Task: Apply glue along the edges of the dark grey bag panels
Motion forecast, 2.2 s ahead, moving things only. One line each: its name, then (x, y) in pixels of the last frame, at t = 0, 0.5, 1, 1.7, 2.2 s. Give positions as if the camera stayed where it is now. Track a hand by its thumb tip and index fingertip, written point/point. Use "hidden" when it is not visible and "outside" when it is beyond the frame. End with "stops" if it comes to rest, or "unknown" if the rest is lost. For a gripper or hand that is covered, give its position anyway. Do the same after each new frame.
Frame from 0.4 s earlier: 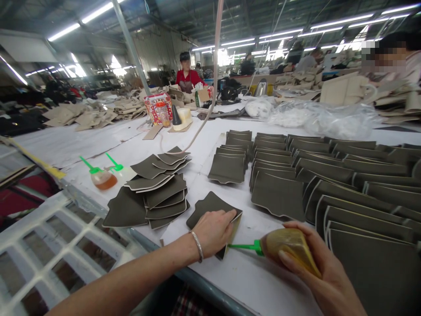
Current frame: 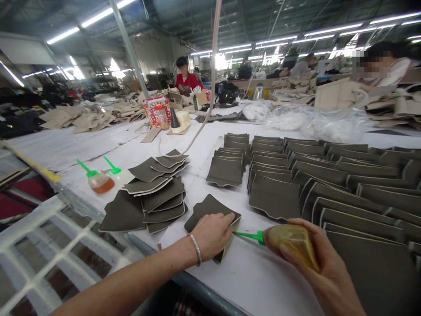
amber glue bottle with green nozzle: (289, 245) (288, 249) (295, 239) (292, 244) (287, 252)
right hand: (282, 245)/(288, 226) (283, 245)/(288, 222) (287, 237)/(295, 220) (288, 239)/(293, 223) (285, 246)/(288, 229)

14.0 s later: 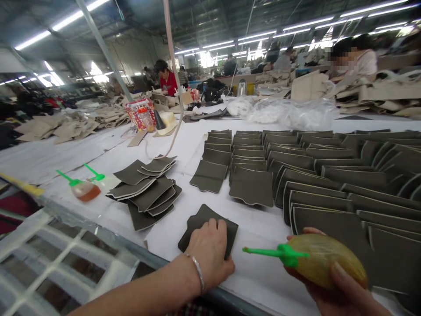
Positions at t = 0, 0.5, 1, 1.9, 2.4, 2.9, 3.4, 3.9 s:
amber glue bottle with green nozzle: (320, 262) (299, 254) (275, 245) (278, 245) (276, 250) (275, 255) (274, 256) (274, 261)
dark grey bag panel: (208, 233) (204, 227) stops
left hand: (226, 255)/(223, 235) (216, 235)/(225, 224) (217, 231)/(226, 225) (218, 235)/(225, 224) (218, 236)/(228, 226) (216, 235)/(226, 223) stops

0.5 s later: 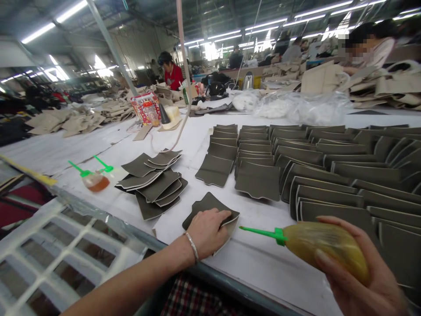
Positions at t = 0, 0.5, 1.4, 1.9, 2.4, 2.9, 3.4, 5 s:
amber glue bottle with green nozzle: (308, 247) (284, 237) (287, 237) (284, 243) (282, 247) (282, 249) (282, 253) (286, 247)

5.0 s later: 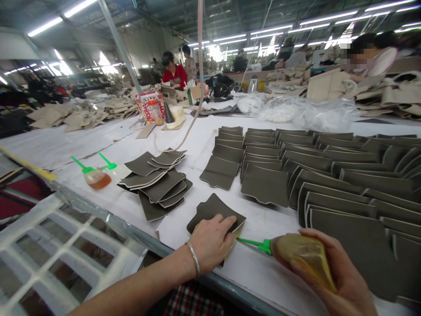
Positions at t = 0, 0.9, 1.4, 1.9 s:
amber glue bottle with green nozzle: (300, 258) (291, 258) (291, 259) (301, 246)
right hand: (292, 257)/(299, 236) (289, 253)/(291, 234) (290, 249)/(292, 232) (294, 238)/(304, 222)

